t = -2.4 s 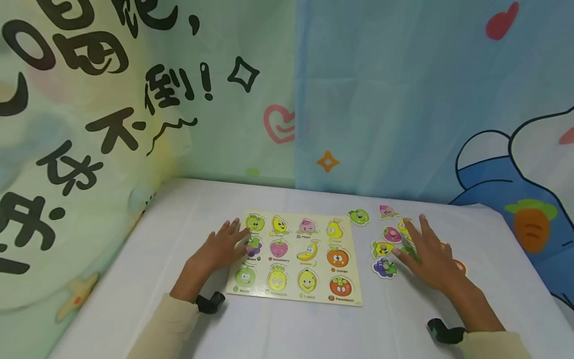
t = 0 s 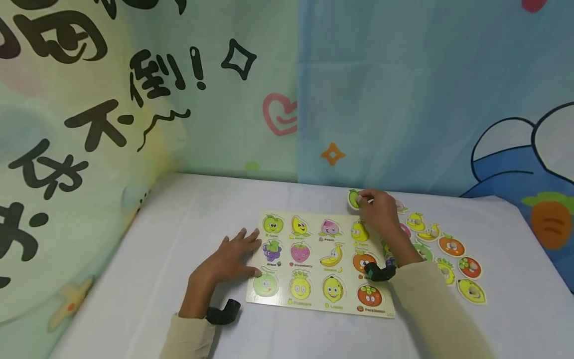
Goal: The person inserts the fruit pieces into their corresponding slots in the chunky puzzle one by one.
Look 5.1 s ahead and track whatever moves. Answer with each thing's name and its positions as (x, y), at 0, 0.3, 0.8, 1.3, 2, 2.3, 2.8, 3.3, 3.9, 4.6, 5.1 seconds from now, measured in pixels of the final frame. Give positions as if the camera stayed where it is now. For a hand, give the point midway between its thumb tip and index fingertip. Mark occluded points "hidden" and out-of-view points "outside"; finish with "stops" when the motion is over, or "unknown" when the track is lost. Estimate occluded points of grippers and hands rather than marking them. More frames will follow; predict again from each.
green apple puzzle piece: (356, 199) (331, 204) (293, 215) (268, 220) stops
right hand: (367, 196) (344, 202) (307, 213) (284, 218) (284, 221) (286, 218) (284, 221) (283, 218) (290, 218) (318, 215) (357, 211)

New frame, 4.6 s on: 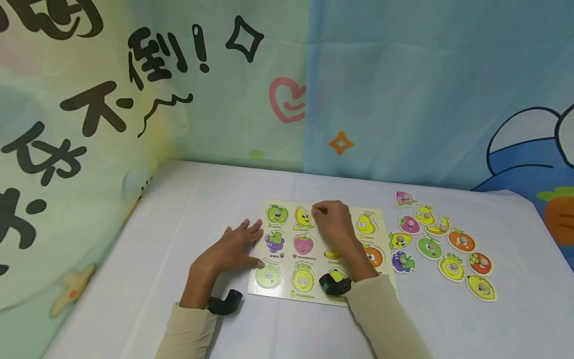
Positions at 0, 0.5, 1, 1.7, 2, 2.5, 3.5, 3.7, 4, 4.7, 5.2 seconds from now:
yellow mango puzzle piece: (400, 240) (400, 240) (400, 240) (397, 241) (397, 242) (390, 220) (314, 214) (309, 214) (307, 214) (302, 215) (302, 215)
right hand: (324, 207) (364, 204) (397, 205) (407, 236) (406, 240) (400, 217) (327, 210) (322, 211) (319, 211) (312, 213) (312, 214)

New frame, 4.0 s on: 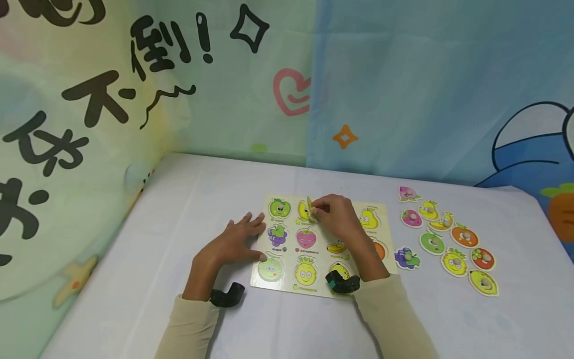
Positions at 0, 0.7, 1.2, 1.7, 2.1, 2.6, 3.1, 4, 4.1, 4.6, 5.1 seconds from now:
pink peach puzzle piece: (408, 193) (408, 193) (408, 193) (408, 193) (408, 193) (408, 193) (407, 195) (405, 199) (403, 198) (391, 195) (366, 198)
right hand: (323, 206) (315, 209) (315, 209) (317, 208) (323, 208) (362, 195) (399, 192) (412, 195) (410, 196) (400, 193) (373, 196)

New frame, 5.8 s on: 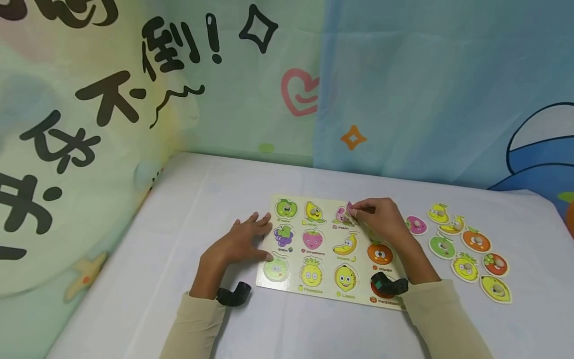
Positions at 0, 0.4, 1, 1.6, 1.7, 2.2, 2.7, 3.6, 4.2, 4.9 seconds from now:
right hand: (361, 209) (358, 210) (352, 213) (352, 213) (352, 214) (358, 206) (380, 204) (437, 203) (451, 206) (446, 210)

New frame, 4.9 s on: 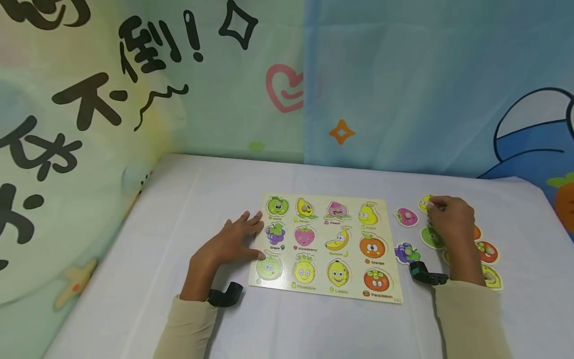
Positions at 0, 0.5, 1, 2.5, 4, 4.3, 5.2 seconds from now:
yellow pear puzzle piece: (427, 204) (424, 203) (405, 203) (368, 215) stops
right hand: (437, 201) (433, 200) (414, 199) (377, 213) (424, 208) (412, 213) (410, 252)

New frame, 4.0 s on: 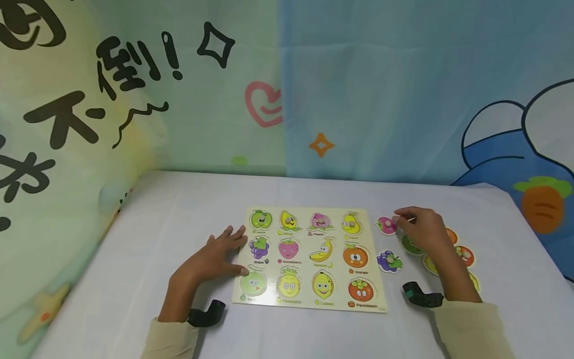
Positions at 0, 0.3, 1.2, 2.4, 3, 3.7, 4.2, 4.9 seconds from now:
purple grape puzzle piece: (389, 261) (389, 261) (386, 261) (306, 237) (266, 241) (258, 246) stops
right hand: (402, 214) (392, 220) (391, 258) (316, 234) (278, 238) (272, 241) (269, 243) (267, 244)

